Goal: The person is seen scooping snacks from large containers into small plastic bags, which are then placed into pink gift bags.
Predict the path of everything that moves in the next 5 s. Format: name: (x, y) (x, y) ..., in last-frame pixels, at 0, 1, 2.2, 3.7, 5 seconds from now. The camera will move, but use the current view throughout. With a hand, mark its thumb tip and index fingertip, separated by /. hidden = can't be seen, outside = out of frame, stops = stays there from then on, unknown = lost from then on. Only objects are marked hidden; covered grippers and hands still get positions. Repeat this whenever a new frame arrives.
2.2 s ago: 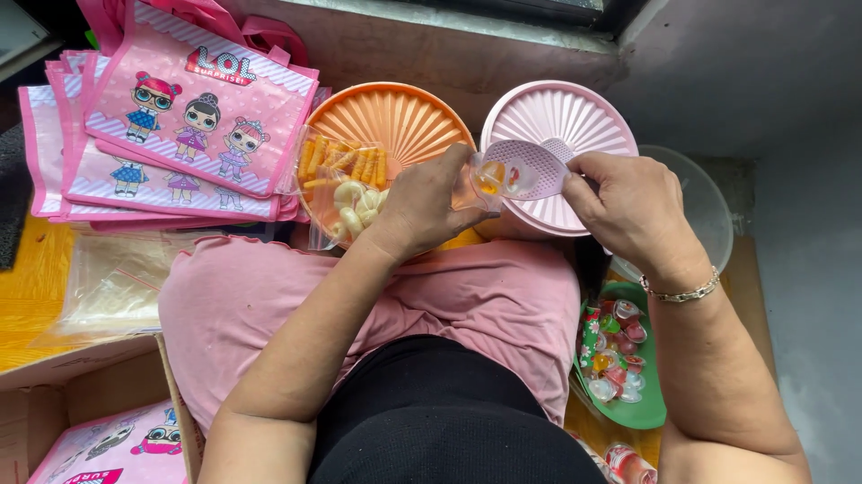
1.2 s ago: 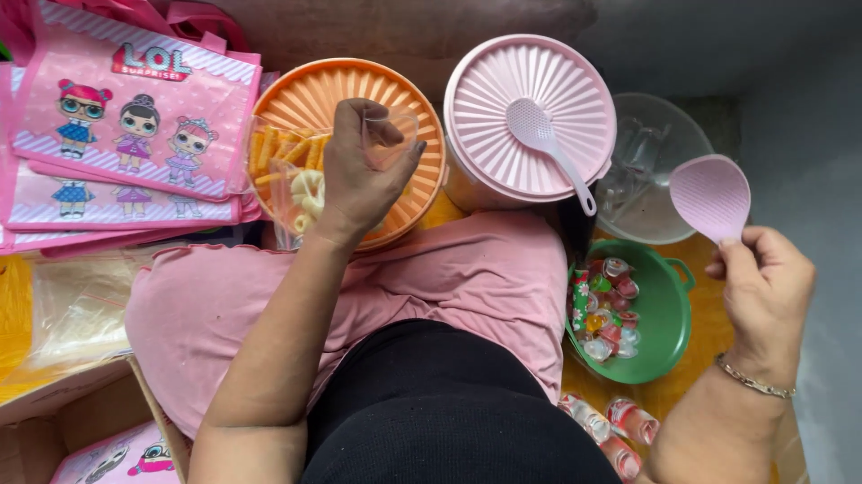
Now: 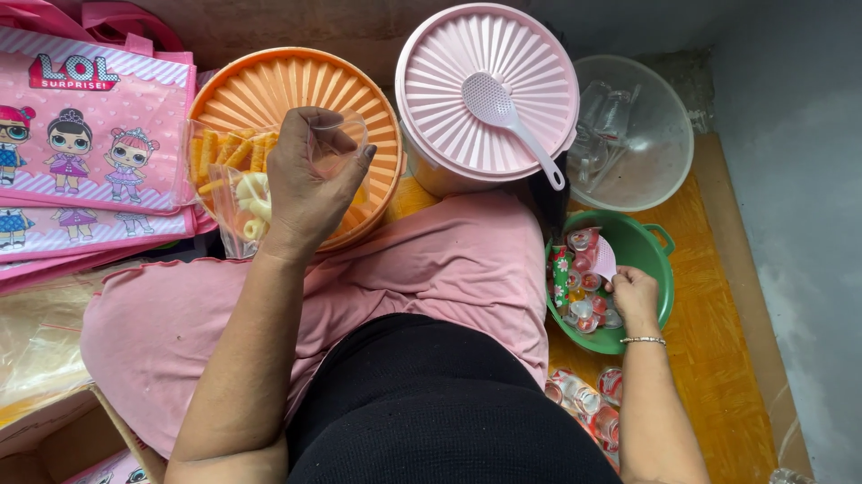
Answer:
pink plastic rice paddle: (605, 261) (588, 274) (595, 268) (626, 214) (473, 146)
small clear zip bag: (339, 145) (343, 152) (342, 153) (372, 148) (369, 136)
green jelly cup: hidden hidden (576, 263) (614, 217) (413, 201)
red jelly cup: hidden hidden (577, 246) (599, 180) hidden
left hand: (371, 146)/(337, 121) (369, 150)/(343, 128) (368, 152)/(343, 132) (395, 159)/(367, 130) (389, 151)/(364, 117)
right hand: (616, 281)/(609, 273) (602, 293)/(597, 285) (610, 288)/(605, 279) (660, 226)/(639, 213) (515, 162)/(504, 150)

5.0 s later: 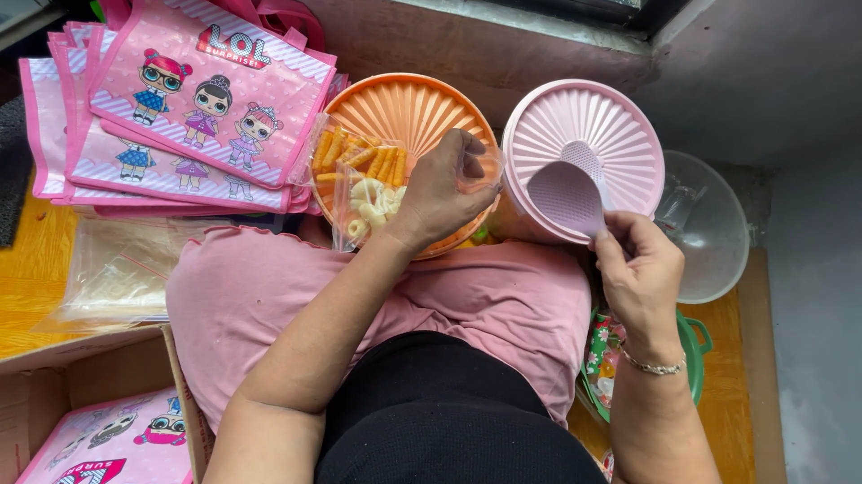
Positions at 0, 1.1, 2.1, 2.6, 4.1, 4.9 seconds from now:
pink plastic rice paddle: (572, 204) (646, 344) (674, 365) (651, 324) (618, 362) (640, 353)
small clear zip bag: (481, 169) (480, 179) (471, 180) (464, 179) stops
left hand: (494, 188)/(481, 152) (496, 188)/(482, 160) (492, 187)/(476, 166) (484, 186)/(468, 168) stops
right hand: (609, 229)/(602, 216) (655, 369)/(657, 364) (692, 387)/(688, 388) (668, 359)/(655, 337) (624, 377)/(614, 382) (644, 374)/(638, 369)

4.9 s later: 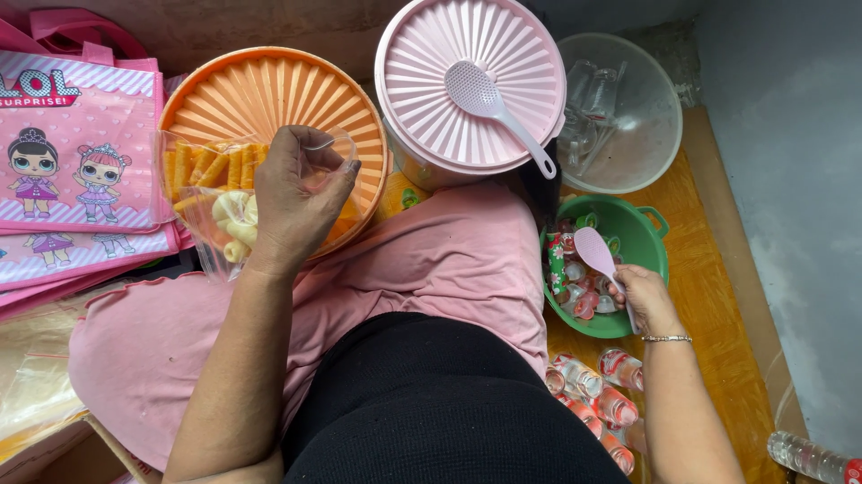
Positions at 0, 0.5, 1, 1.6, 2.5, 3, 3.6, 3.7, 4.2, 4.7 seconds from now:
pink plastic rice paddle: (601, 258) (624, 261) (582, 245) (589, 251) (326, 118) (596, 139) (554, 305) (554, 305) hidden hidden
small clear zip bag: (331, 161) (333, 164) (330, 167) (329, 166) (356, 144) (338, 135) (311, 104) (321, 106) (328, 108) (318, 137)
red jelly cup: hidden hidden hidden hidden hidden hidden hidden hidden (309, 157) (289, 170)
green jelly cup: (587, 222) (587, 222) (566, 231) (588, 239) (380, 104) (337, 152) (319, 121) (331, 125) (358, 125) (342, 155)
left hand: (352, 160)/(327, 141) (353, 162)/(329, 144) (351, 166)/(326, 147) (352, 165)/(326, 146) (372, 141)/(347, 126) (362, 144)/(320, 125) (341, 110)/(282, 103) (351, 113)/(292, 99) (333, 191)/(276, 93) (314, 187)/(306, 157)
right hand: (615, 273)/(609, 270) (639, 278)/(642, 273) (590, 266)/(588, 261) (599, 268)/(595, 262) (433, 113)/(437, 97) (641, 169)/(643, 152) (570, 225)/(576, 204) (493, 215)/(504, 169) (353, 174)/(340, 125) (326, 188)/(317, 146)

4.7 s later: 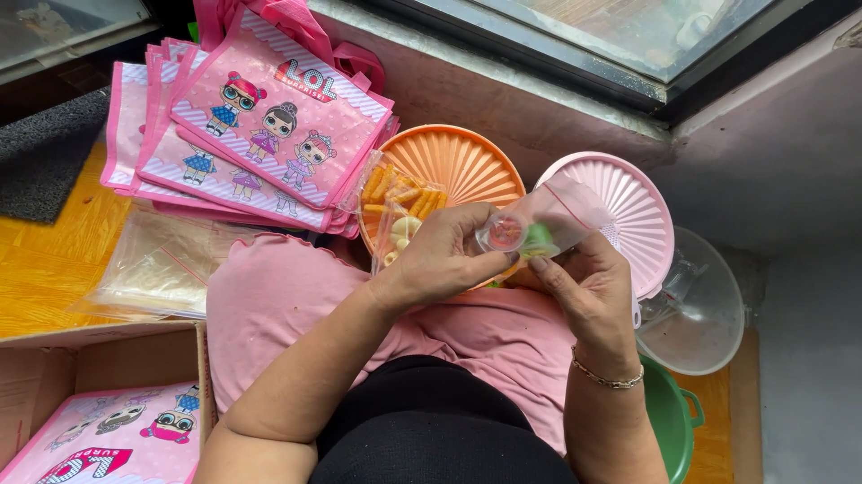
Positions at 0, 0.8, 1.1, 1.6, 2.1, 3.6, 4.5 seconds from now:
small clear zip bag: (541, 222) (526, 227) (511, 228) (507, 236) (507, 242) (515, 250) (513, 241)
green jelly cup: (537, 238) (530, 235) (508, 232) (503, 240) (502, 243) (511, 252) (514, 242)
left hand: (514, 250)/(514, 227) (511, 220)/(517, 218) (498, 215)/(504, 215) (500, 222)/(502, 218) (495, 232)/(487, 230) (513, 238)/(503, 244) (512, 244)/(504, 232)
right hand: (532, 258)/(541, 228) (551, 213)/(556, 213) (531, 224)/(540, 221) (522, 235)/(534, 223) (528, 238)/(533, 240) (517, 240)/(522, 244) (518, 234)/(523, 232)

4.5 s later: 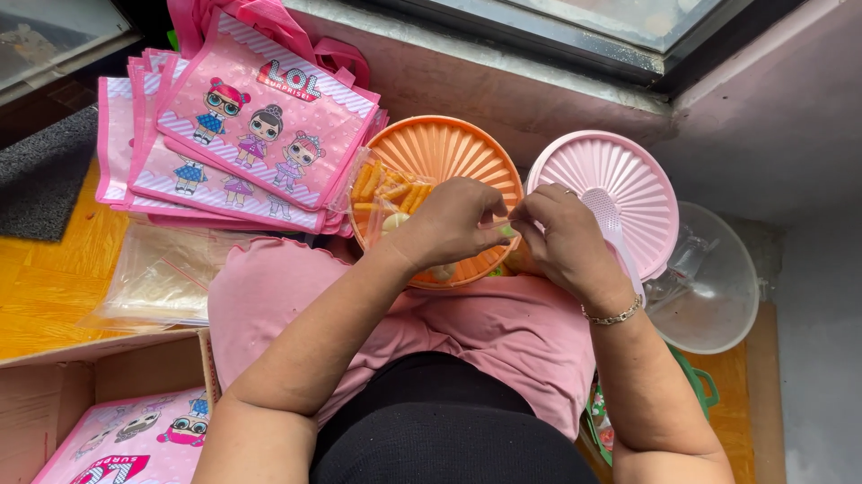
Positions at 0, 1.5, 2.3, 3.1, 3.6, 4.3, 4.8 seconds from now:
small clear zip bag: (506, 231) (502, 251) (502, 245) (488, 230) (448, 219) (441, 220) (441, 220)
green jelly cup: (508, 231) hidden hidden (490, 235) (447, 232) stops
left hand: (506, 234)/(497, 222) (515, 253)/(501, 233) (489, 237)/(473, 237) (468, 188)/(466, 194) (422, 182)/(426, 188) (311, 192)/(316, 178) (209, 167)/(205, 172)
right hand: (512, 223)/(516, 221) (521, 238)/(529, 244) (522, 240)/(532, 248) (519, 223)/(522, 231) (456, 234)/(461, 240) (476, 276)/(469, 276) (458, 307)/(456, 301)

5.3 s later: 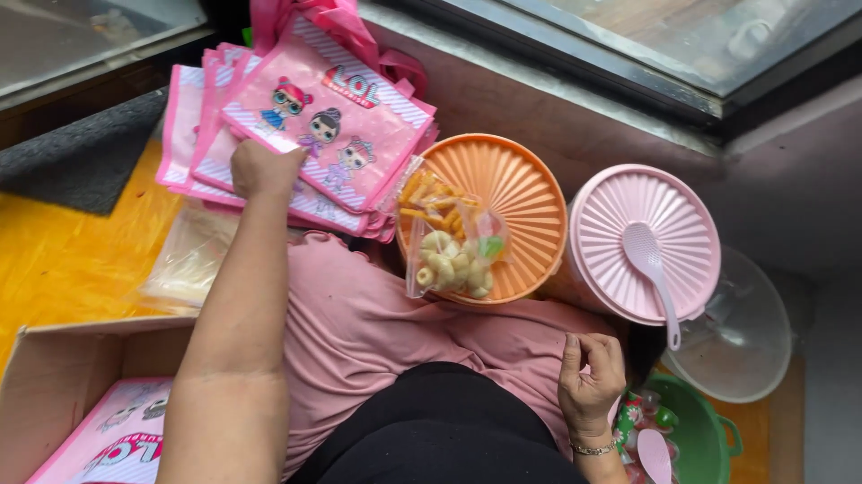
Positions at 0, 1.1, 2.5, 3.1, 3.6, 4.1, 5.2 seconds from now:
lilac plastic rice paddle: (652, 269) (787, 323) (728, 361) stops
pink LOL Surprise gift bag: (330, 118) (274, 72) hidden (602, 234) (598, 236) (600, 242) (572, 202)
brown feather duster with floral handle: (644, 350) (644, 350) (641, 345) outside (790, 266) (726, 247) (775, 245)
left hand: (308, 150)/(265, 155) (186, 61)/(190, 92) unknown
right hand: (574, 336)/(570, 341) (747, 370)/(752, 370) (623, 379)/(650, 367) (747, 434)/(725, 440) (738, 375)/(751, 344) (715, 357)/(720, 325) (647, 296)/(648, 311)

